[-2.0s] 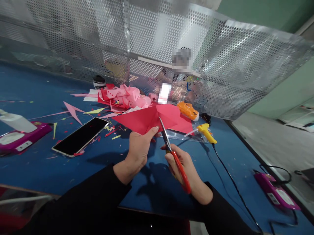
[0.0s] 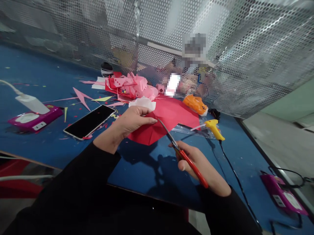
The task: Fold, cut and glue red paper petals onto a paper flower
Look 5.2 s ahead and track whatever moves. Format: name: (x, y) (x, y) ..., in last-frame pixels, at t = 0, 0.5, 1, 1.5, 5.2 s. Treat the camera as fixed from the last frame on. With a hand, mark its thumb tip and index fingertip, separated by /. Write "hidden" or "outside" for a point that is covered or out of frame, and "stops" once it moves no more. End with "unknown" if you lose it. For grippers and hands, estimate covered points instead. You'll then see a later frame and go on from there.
folded red paper piece: (155, 124) (154, 126) (154, 125) (154, 125) (153, 133)
right hand: (179, 166)/(172, 154) (178, 160)/(169, 154) (176, 159)/(168, 153) (176, 159)/(169, 153) (183, 166)/(171, 158)

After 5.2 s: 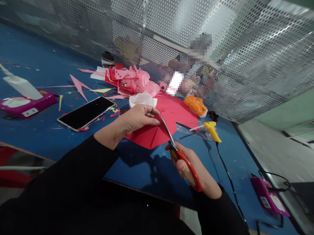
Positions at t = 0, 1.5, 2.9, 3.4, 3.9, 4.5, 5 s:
scissors with red and yellow handles: (178, 151) (177, 114) stops
folded red paper piece: (154, 129) (155, 134) (153, 132) (150, 131) (151, 131) (161, 131) (162, 141)
left hand: (162, 124)/(160, 117) (164, 131)/(167, 126) (172, 138)/(175, 120) (171, 133)/(173, 116) (168, 133)/(173, 122) (161, 129)/(153, 124) (163, 139)/(159, 134)
right hand: (184, 165)/(169, 156) (176, 110)/(179, 108) (131, 175)/(132, 136) (150, 161)/(147, 135) (158, 157)/(163, 121) (170, 134)/(170, 134) (175, 134)/(172, 133)

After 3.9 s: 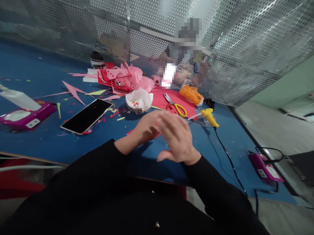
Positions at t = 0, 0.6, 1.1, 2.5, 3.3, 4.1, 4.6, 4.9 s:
folded red paper piece: (151, 125) (160, 124) (162, 133) (162, 141) stops
left hand: (167, 125)/(170, 113) (160, 122)/(152, 119) (163, 131)/(159, 127) (157, 142)/(158, 144) (157, 139)/(160, 136) (161, 139)/(161, 136) stops
right hand: (160, 146)/(160, 113) (169, 126)/(170, 126) (173, 125)/(171, 125) (169, 148)/(166, 146) (171, 141)/(171, 139) (172, 141)/(174, 138) (174, 144)/(174, 143) (173, 142)/(173, 145)

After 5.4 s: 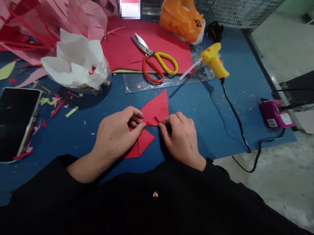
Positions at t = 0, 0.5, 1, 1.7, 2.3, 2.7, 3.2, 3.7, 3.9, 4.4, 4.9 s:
left hand: (142, 123)/(142, 119) (144, 127)/(150, 126) (155, 141)/(152, 128) (153, 143)/(150, 128) (146, 139)/(150, 129) (137, 138)/(149, 121) (140, 141)/(147, 122) (149, 145)/(149, 129) (149, 145)/(149, 129) (155, 147)/(151, 127) (152, 148)/(151, 127)
right hand: (161, 123)/(163, 127) (161, 123)/(164, 126) (162, 122)/(164, 126) (160, 138)/(156, 124) (153, 151)/(156, 125) (154, 151)/(157, 125) (157, 148)/(161, 125) (142, 154)/(147, 125) (145, 154)/(150, 125) (152, 154)/(159, 126) (144, 155)/(150, 123)

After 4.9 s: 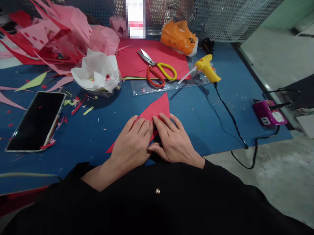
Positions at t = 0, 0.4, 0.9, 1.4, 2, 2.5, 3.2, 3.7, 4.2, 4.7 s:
folded red paper piece: (149, 121) (149, 120) (149, 120) (149, 121) (149, 121) (149, 121) (148, 125) (145, 121) (144, 120) (151, 128)
left hand: (156, 141)/(154, 123) (154, 142)/(153, 123) (158, 141)/(155, 123) (159, 142)/(154, 124) (161, 139)/(155, 121) (160, 140)/(154, 122) (156, 140)/(146, 122) (149, 140)/(147, 135) (135, 130)/(144, 126) (143, 133)/(144, 131)
right hand: (148, 146)/(154, 120) (148, 144)/(156, 117) (149, 149)/(155, 118) (155, 151)/(162, 120) (151, 148)/(157, 122) (151, 147)/(160, 122) (163, 135)/(165, 119) (162, 122)/(159, 121) (169, 122)/(166, 123) (157, 141)/(158, 143)

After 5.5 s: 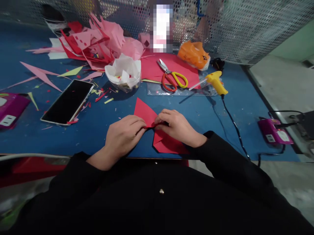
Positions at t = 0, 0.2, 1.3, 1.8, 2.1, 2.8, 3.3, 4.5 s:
left hand: (146, 126)/(147, 126) (145, 124)/(145, 126) (142, 122)/(140, 125) (128, 116)/(131, 117) (136, 123)/(137, 125) (138, 124)/(138, 127) (139, 123)/(136, 127) (145, 137)/(152, 127)
right hand: (156, 125)/(155, 125) (157, 124)/(155, 125) (154, 124)/(156, 126) (154, 123)/(157, 127) (155, 123)/(158, 126) (154, 124)/(157, 126) (154, 124)/(157, 127) (163, 124)/(155, 119)

